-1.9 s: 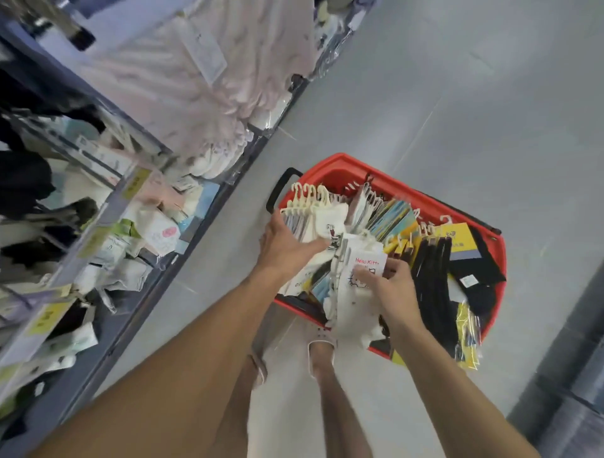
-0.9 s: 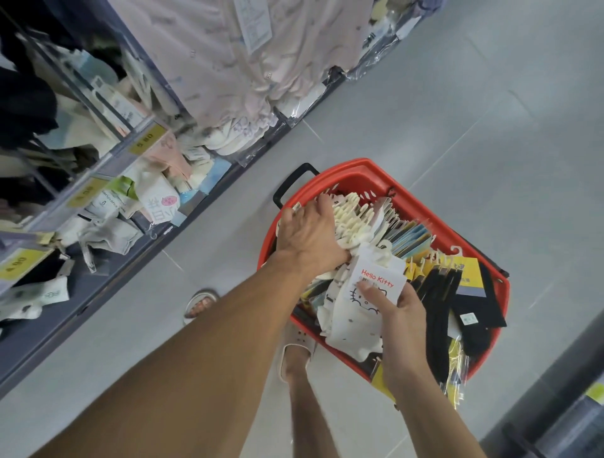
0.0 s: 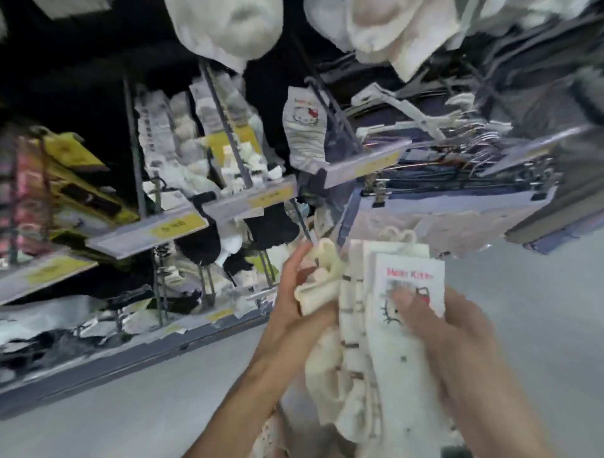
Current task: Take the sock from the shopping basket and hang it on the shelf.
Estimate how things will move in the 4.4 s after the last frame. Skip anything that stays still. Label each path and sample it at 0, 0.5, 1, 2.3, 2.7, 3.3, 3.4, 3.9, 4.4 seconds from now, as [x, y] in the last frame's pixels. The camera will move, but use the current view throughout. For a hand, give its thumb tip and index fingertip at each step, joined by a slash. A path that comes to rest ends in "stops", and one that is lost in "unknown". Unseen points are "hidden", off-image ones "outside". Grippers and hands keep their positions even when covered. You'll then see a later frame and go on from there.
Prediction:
white dotted Hello Kitty socks: [404, 349] [303, 315] [334, 293] [353, 191] [331, 165] [302, 142] [293, 141] stops
bunch of white Hello Kitty socks: [357, 340] [237, 295] [289, 277] [293, 295] [298, 289] [291, 293] [285, 291] [289, 280] [296, 268]
cream panda socks: [323, 345] [251, 309] [282, 302] hidden hidden hidden hidden [263, 302] [267, 293]
left hand: [353, 310]/[319, 240] [274, 248]/[261, 230] [279, 245]/[295, 245] [300, 292]/[281, 267] [291, 286]/[292, 266] [292, 276]/[288, 262] [292, 274]/[282, 260] [275, 267]/[271, 245] [293, 266]/[286, 248]
right hand: [396, 302]/[382, 285] [304, 268]/[314, 242] [332, 253]/[345, 240] [363, 170]/[366, 159] [342, 147]/[345, 125] [320, 148]/[329, 114] [322, 176]/[322, 145] [309, 262]/[305, 238] [321, 256]/[321, 244]

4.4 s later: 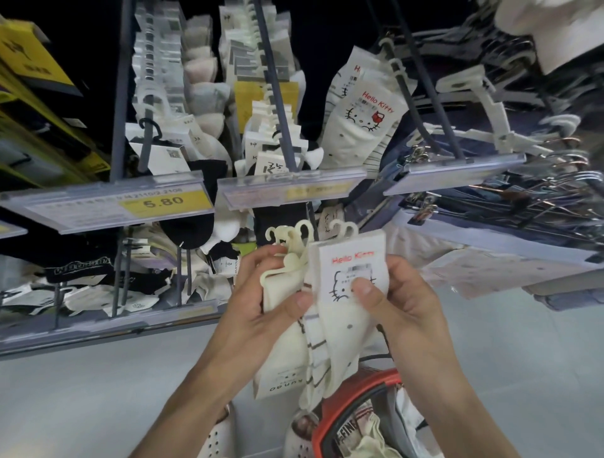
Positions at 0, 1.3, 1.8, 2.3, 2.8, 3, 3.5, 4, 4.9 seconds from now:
bunch of white Hello Kitty socks: [344, 312] [370, 166] [365, 161] [358, 156] stops
cream panda socks: [283, 330] [280, 362] [280, 360] [279, 345] [262, 399] [223, 428] hidden hidden hidden
left hand: [318, 291]/[309, 262] [280, 338]/[275, 301] [279, 330]/[276, 300] [274, 311]/[267, 278] [270, 368]/[251, 295] [210, 391]/[175, 298] unknown
right hand: [354, 283]/[356, 265] [381, 148]/[407, 135] unknown

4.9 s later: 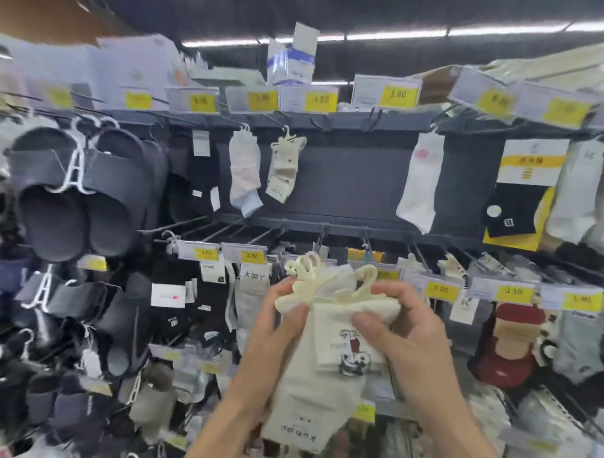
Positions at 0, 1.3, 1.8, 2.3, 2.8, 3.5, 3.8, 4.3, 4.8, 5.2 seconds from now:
cream panda socks: [330, 364] [276, 158] [264, 147] [245, 140] [245, 140] hidden hidden hidden hidden hidden
light gray socks: hidden [246, 189] [249, 183] [252, 185] [277, 168] [277, 157] [265, 142] [265, 142] hidden hidden
light blue cartoon socks: hidden hidden hidden hidden [236, 177] [249, 178] [251, 182] [255, 187] [271, 162] [274, 160]
cream flower-pattern socks: hidden hidden hidden hidden hidden hidden hidden hidden [229, 171] [242, 185]
left hand: [313, 308]/[308, 285] [245, 164]/[246, 163] [250, 165]/[248, 157] [256, 171]/[257, 162] [231, 163]/[230, 153] [250, 175]/[238, 147] [256, 180]/[241, 148] [251, 172]/[252, 160] [220, 159]/[217, 152] [240, 170]/[239, 164]
right hand: [358, 322]/[366, 293] [285, 138]/[284, 125] [279, 141]/[280, 126] [261, 169]/[260, 163] [290, 137]/[285, 124] [281, 136]/[282, 120] [253, 158]/[253, 150] [263, 156]/[259, 155] [282, 128]/[276, 122] [281, 129]/[277, 125]

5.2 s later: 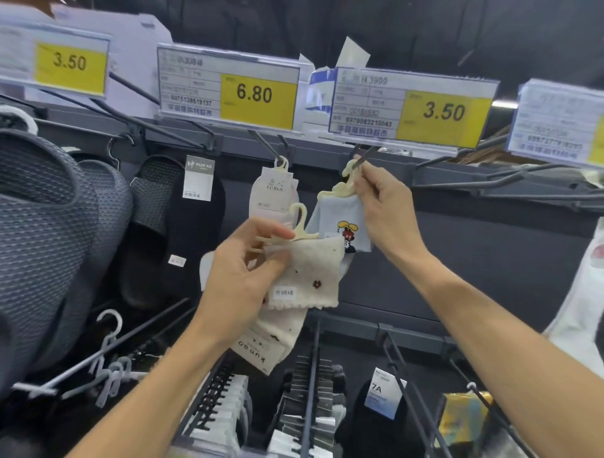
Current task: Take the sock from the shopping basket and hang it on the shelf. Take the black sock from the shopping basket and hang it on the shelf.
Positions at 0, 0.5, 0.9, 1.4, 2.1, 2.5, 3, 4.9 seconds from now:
light blue cartoon socks: [338, 227] [321, 216] [321, 216] [321, 216] hidden hidden hidden hidden
cream flower-pattern socks: [294, 288] [312, 299] [354, 244] [365, 278] hidden hidden hidden hidden
left hand: [292, 253]/[294, 241] [317, 258]/[314, 228] [306, 274]/[311, 236] [346, 303]/[346, 266] unknown
right hand: [358, 175]/[347, 167] [322, 263]/[319, 216] [374, 194]/[374, 158] [384, 240]/[394, 193] unknown

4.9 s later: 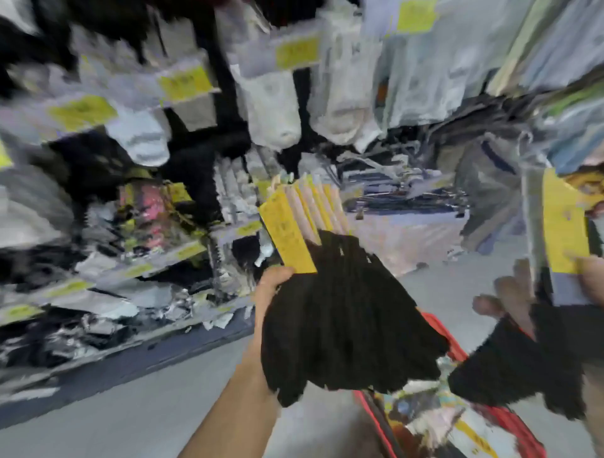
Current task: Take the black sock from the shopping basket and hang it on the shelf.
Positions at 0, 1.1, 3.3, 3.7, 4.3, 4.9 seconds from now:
black socks with yellow card: hidden hidden [216, 271] [204, 260] [187, 243] [187, 243]

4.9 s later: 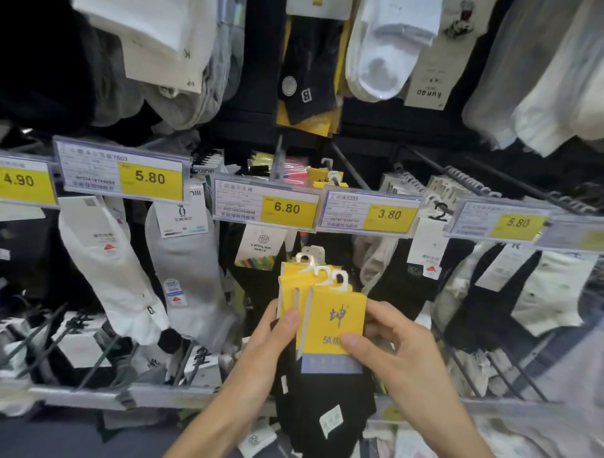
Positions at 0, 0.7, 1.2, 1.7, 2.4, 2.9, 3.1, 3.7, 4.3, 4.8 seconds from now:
black socks with yellow card: [330, 370] [360, 269] [345, 246] [321, 242] [321, 242] hidden hidden hidden hidden hidden
black socks with yellow card: [291, 354] [281, 339] [286, 337] [308, 344] [352, 272] [342, 240] [331, 240] [331, 240] hidden hidden
black socks with yellow card: hidden hidden hidden [279, 343] [271, 328] [288, 328] [297, 330] [342, 309] [343, 270] [351, 286]
left hand: [304, 315]/[311, 296] [290, 302]/[287, 290] [299, 310]/[297, 295] [285, 300]/[307, 297] [259, 302]/[266, 281] [284, 311]/[289, 289] [297, 309]/[296, 290] [318, 321]/[314, 295] [337, 365]/[327, 322] [404, 410]/[417, 375]
right hand: [335, 339]/[335, 308] [360, 239]/[359, 221] [347, 226]/[341, 221] [315, 321]/[335, 285] [364, 240]/[365, 223] [339, 232]/[340, 209] [338, 241]/[337, 224] [355, 268]/[364, 244] [344, 227]/[336, 217] [411, 392]/[409, 346]

